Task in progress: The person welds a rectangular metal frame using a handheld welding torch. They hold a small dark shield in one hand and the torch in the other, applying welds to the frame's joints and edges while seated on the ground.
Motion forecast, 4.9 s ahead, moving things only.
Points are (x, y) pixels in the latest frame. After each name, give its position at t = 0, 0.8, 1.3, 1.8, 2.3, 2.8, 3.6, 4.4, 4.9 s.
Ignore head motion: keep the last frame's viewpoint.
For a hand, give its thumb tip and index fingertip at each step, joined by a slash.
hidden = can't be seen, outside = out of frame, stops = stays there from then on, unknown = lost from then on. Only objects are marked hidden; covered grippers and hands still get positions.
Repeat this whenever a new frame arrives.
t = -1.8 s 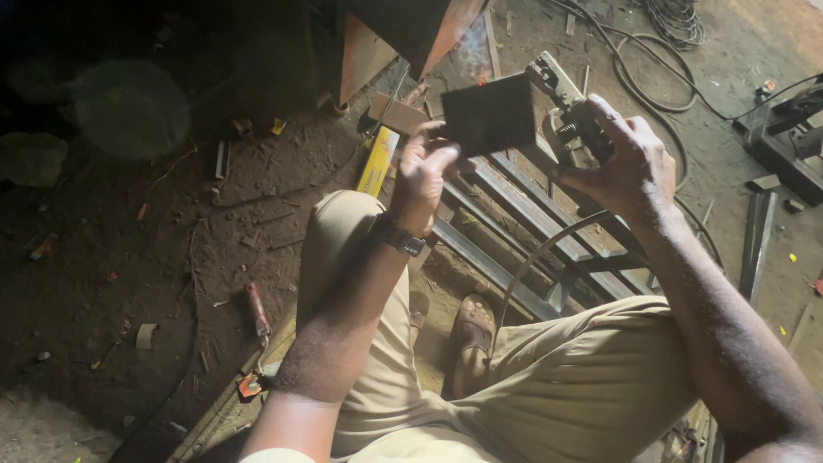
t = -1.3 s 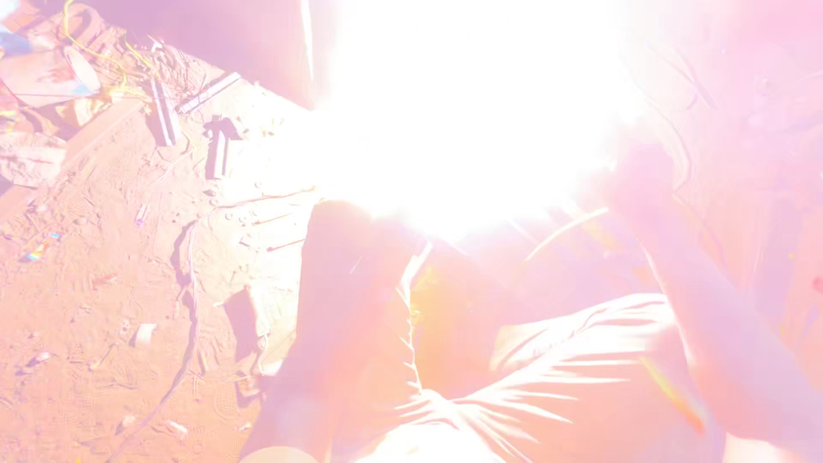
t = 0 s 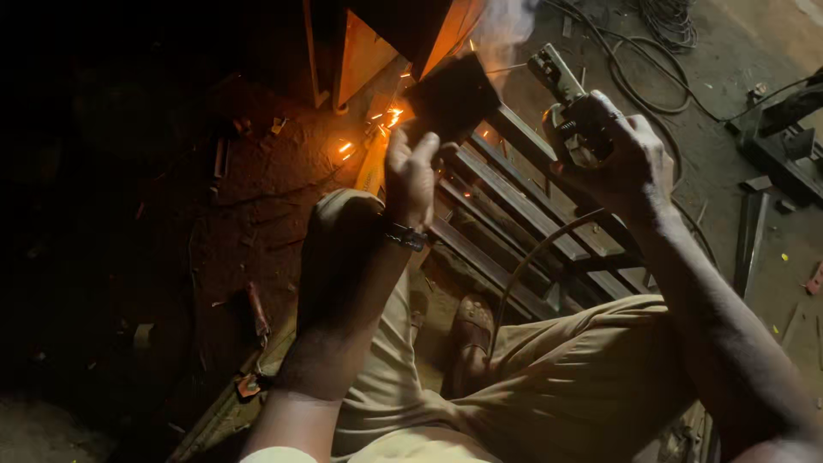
small dark welding shield glass: (453, 99) (484, 115) (453, 100) (454, 101) (482, 115) (441, 94) (486, 131) (460, 146) (525, 216)
welding torch (electrode holder): (572, 105) (569, 115) (574, 105) (571, 111) (573, 118) (591, 177) (504, 252) (485, 221) (455, 258)
left hand: (433, 135)/(426, 111) (452, 144)/(453, 122) (434, 135)/(429, 120) (435, 136)/(431, 118) (448, 148)/(451, 131) (441, 121)/(432, 121) (471, 165)/(463, 150) (441, 182)/(434, 171) (495, 230)/(497, 211)
right hand: (558, 168)/(587, 100) (553, 171)/(583, 107) (560, 171)/(597, 95) (556, 175)/(591, 101) (560, 171)/(597, 97) (593, 239)/(622, 165) (491, 252)/(486, 253) (460, 230)/(482, 236) (457, 228)/(472, 228)

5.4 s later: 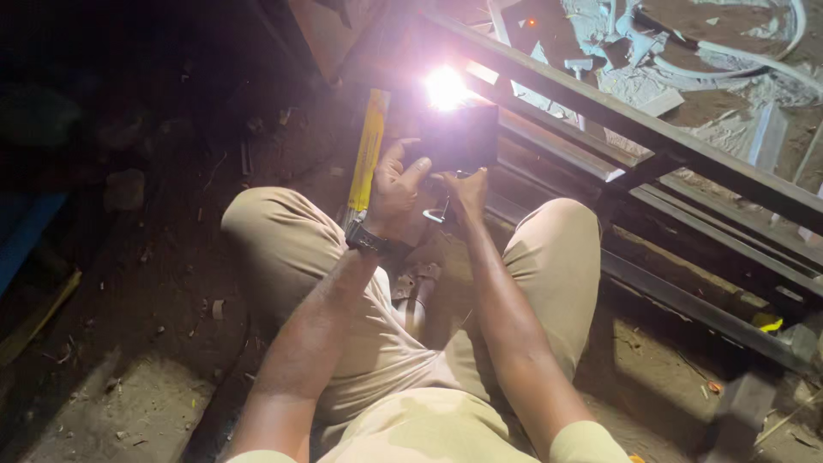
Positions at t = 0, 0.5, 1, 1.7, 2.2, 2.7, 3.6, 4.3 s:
small dark welding shield glass: (458, 136) (456, 135) (452, 133) (452, 132) (405, 108) (358, 82) (460, 90) (522, 118)
welding torch (electrode holder): (445, 201) (445, 197) (447, 195) (447, 194) (460, 187) (475, 178) outside outside
left hand: (427, 159)/(428, 138) (424, 158)/(426, 137) (420, 156)/(422, 138) (421, 156)/(421, 137) (419, 155)/(418, 142) (360, 124)/(348, 118) (434, 83)/(438, 64) (535, 78)/(532, 96)
right hand: (439, 169)/(444, 167) (433, 169)/(451, 166) (442, 169)/(455, 170) (444, 168)/(456, 169) (444, 169)/(458, 172) (446, 186)/(457, 186) outside outside

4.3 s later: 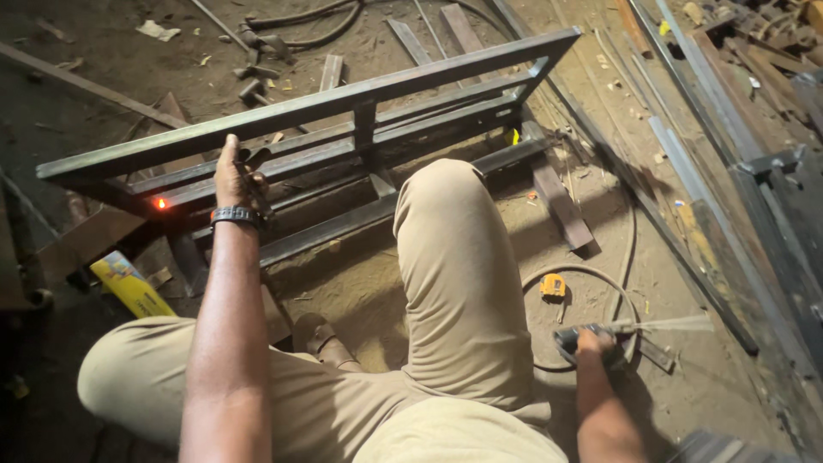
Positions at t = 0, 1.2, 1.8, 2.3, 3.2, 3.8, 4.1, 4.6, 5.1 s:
small dark welding shield glass: (255, 167) (316, 281) (325, 299) (298, 244) (305, 230) (306, 229) (313, 232) stops
welding torch (electrode holder): (594, 337) hidden hidden hidden hidden hidden hidden hidden (609, 321)
rectangular metal frame: (364, 135) (381, 186) (382, 197) (377, 153) (377, 156) (376, 153) stops
left hand: (228, 135)/(243, 147) (278, 258)/(295, 262) (296, 264)/(302, 278) (266, 216)/(280, 221) (271, 204)/(285, 210) (278, 195)/(294, 204) (291, 201)/(302, 204) (292, 199)/(304, 207) (294, 194)/(309, 200)
right hand: (559, 324)/(573, 330) (453, 146)/(442, 120) (431, 154)/(426, 138) (454, 98)/(448, 81) (457, 93)/(458, 90) (461, 101)/(446, 83) (452, 105)/(438, 77) (443, 125)/(427, 71) (626, 124)/(645, 112)

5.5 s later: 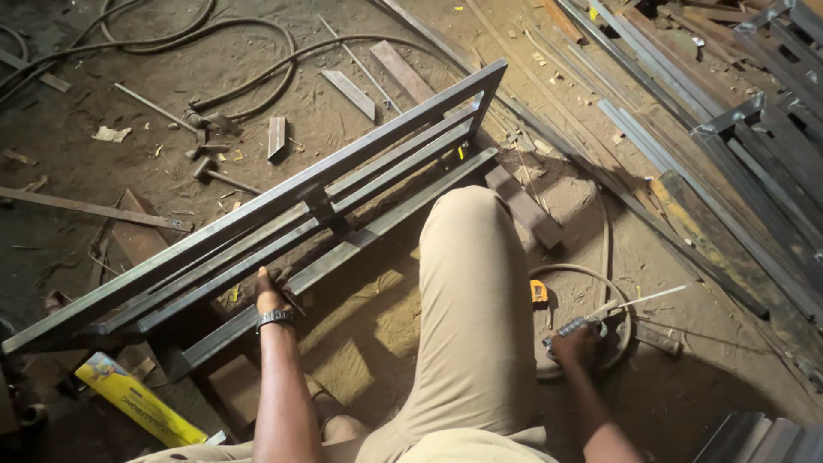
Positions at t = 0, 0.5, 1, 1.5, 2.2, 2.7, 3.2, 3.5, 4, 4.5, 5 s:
small dark welding shield glass: (291, 298) (333, 257) (349, 106) (372, 64) (326, 65) (378, 67) (559, 145) (513, 107) (415, 74) (552, 144) (493, 98)
welding torch (electrode holder): (579, 329) (603, 328) (667, 226) (640, 108) (613, 93) (584, 99) (579, 95) (576, 93) (571, 98) (566, 84) (574, 96)
left hand: (261, 267)/(279, 266) (307, 236)/(318, 229) (314, 99)/(315, 90) (336, 60)/(331, 57) (312, 93)/(311, 95) (371, 107)/(360, 103) (496, 178)/(500, 149) (471, 151)/(466, 130) (414, 125)/(402, 114) (484, 172)/(490, 147) (457, 145)/(449, 124)
right hand: (551, 332)/(586, 325) (560, 323)/(588, 327) (659, 251)/(679, 235) (653, 129)/(670, 89) (562, 140)/(624, 85) (541, 152)/(590, 93) (545, 151)/(578, 107) (543, 150)/(589, 95) (537, 152)/(583, 95) (554, 142)/(577, 113) (540, 149)/(589, 97)

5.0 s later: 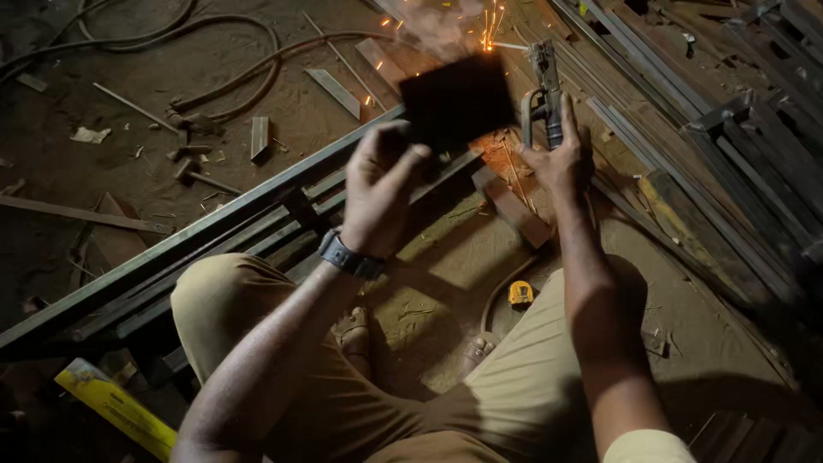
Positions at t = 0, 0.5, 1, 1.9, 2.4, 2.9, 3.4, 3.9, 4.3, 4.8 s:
small dark welding shield glass: (458, 102) (401, 83) (520, 150) (387, 93) (509, 143) (424, 91) (461, 109) (508, 141) (490, 123) (405, 85)
welding torch (electrode holder): (545, 98) (543, 103) (543, 86) (545, 102) (547, 102) (548, 101) (545, 104) (545, 81) (552, 100) (548, 106)
left hand: (422, 150)/(414, 128) (393, 137)/(383, 121) (458, 182)/(462, 154) (388, 140)/(377, 127) (452, 178)/(455, 146) (410, 147)/(397, 128) (428, 160)/(423, 134) (455, 184)/(460, 153) (437, 167)/(436, 137) (397, 142)/(384, 123)
right hand: (522, 149)/(570, 95) (520, 154)/(567, 95) (542, 134)/(557, 125) (521, 155)/(569, 96) (536, 131)/(567, 96) (522, 151)/(575, 96) (521, 155)/(570, 97) (543, 138)/(568, 99) (525, 146)/(576, 104) (522, 155)/(572, 99)

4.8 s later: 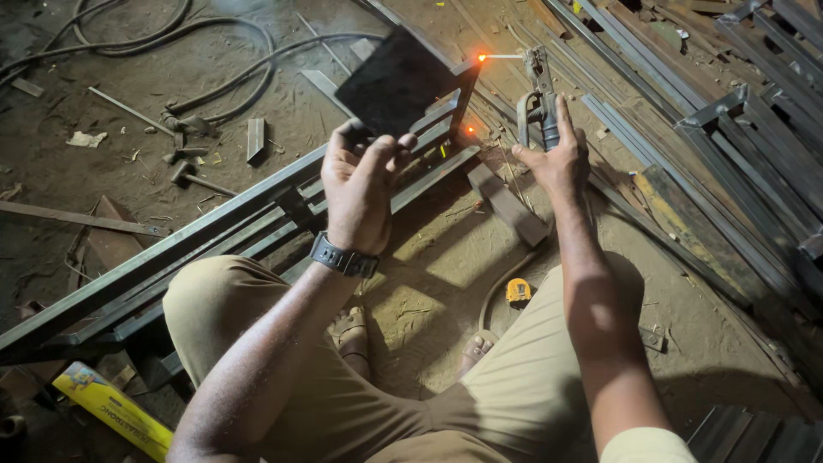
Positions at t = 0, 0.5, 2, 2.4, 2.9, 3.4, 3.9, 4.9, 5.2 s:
small dark welding shield glass: (395, 84) (502, 141) (327, 127) (450, 171) (469, 189) (468, 189) (468, 189) (405, 148) (378, 141)
welding torch (electrode holder): (540, 103) hidden (456, 173) hidden hidden hidden hidden hidden (454, 170)
left hand: (388, 140)/(375, 121) (447, 178)/(452, 148) (332, 177)/(319, 159) (407, 213)/(404, 183) (427, 225)/(427, 198) (425, 225)/(424, 197) (425, 224)/(427, 199) (387, 197)/(375, 174) (373, 190)/(358, 174)
right hand: (516, 153)/(564, 96) (532, 136)/(560, 101) (462, 208)/(483, 185) unknown

